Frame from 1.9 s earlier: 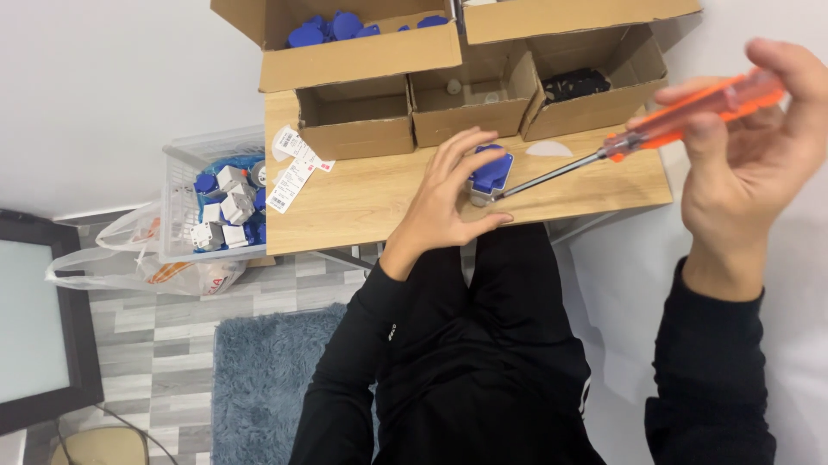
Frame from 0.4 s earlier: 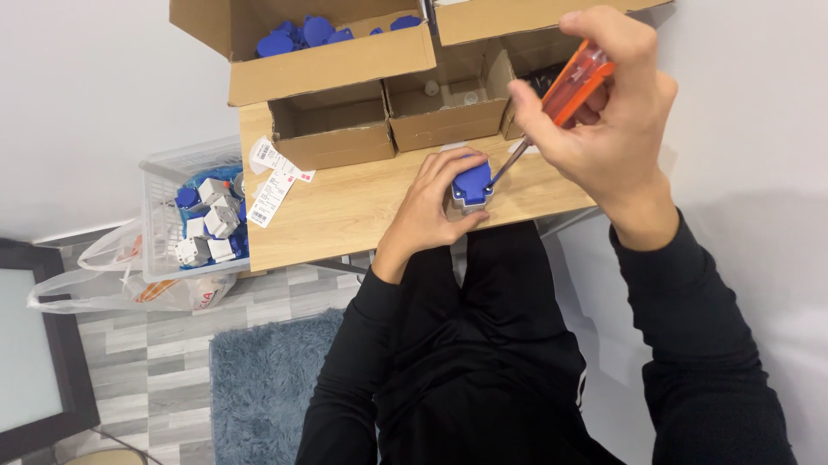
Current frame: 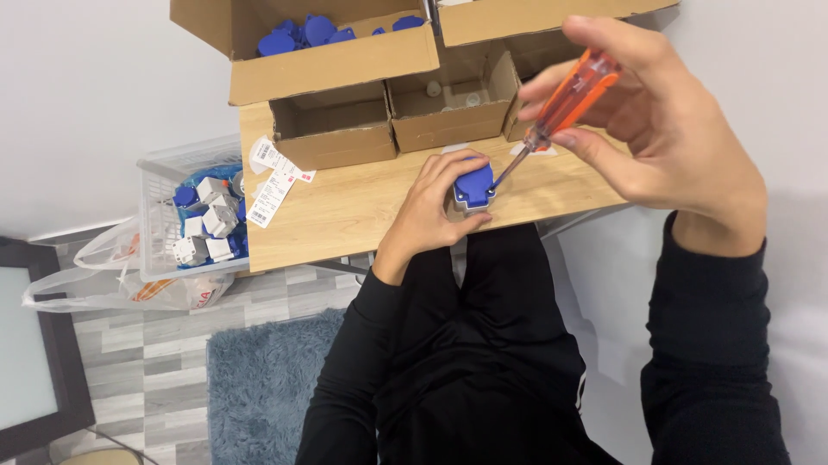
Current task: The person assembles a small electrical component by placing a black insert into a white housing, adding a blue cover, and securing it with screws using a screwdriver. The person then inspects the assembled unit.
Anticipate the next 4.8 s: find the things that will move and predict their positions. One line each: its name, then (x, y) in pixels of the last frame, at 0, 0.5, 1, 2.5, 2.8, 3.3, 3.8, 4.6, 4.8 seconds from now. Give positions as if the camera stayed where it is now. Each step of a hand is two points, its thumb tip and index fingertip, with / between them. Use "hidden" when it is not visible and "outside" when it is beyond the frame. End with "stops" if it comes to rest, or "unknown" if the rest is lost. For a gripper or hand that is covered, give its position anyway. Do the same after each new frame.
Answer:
left hand: (493, 216)/(487, 162) (492, 218)/(487, 163) (493, 217)/(487, 162) (494, 218)/(490, 162) (494, 215)/(490, 160) (496, 214)/(491, 159) (493, 211)/(490, 158) (495, 197)/(493, 153) (502, 198)/(495, 153)
right hand: (554, 135)/(570, 27) (501, 107)/(566, 35) (539, 130)/(554, 22) (495, 142)/(546, 67) (562, 134)/(539, 46) (521, 137)/(541, 67) (559, 124)/(543, 37) (579, 141)/(552, 98) (513, 148)/(531, 94)

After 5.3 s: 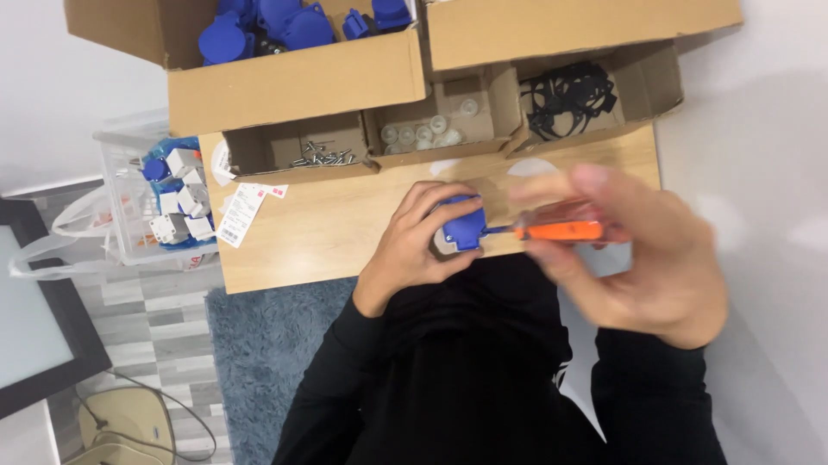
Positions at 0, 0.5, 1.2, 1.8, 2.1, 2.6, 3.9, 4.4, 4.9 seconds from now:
orange-handled screwdriver: (550, 230) (553, 254) (591, 189) (519, 190) (513, 187) (513, 179) stops
white socket housing with blue cover: (462, 226) (459, 233) (460, 229) (439, 232) (442, 234) (462, 227) (461, 217) stops
left hand: (483, 251)/(479, 205) (481, 259)/(474, 211) (487, 253)/(453, 191) (459, 254)/(432, 204) (461, 254)/(434, 207) (457, 253)/(432, 204) (458, 255)/(440, 197) (460, 258)/(443, 200) (455, 246)/(441, 189)
right hand: (525, 251)/(553, 181) (520, 241)/(623, 220) (647, 185)/(698, 170) (556, 203)/(572, 190) (552, 195)/(562, 187) (458, 252)/(459, 188) (475, 242)/(472, 176) (469, 256)/(474, 174) (464, 250)/(470, 181)

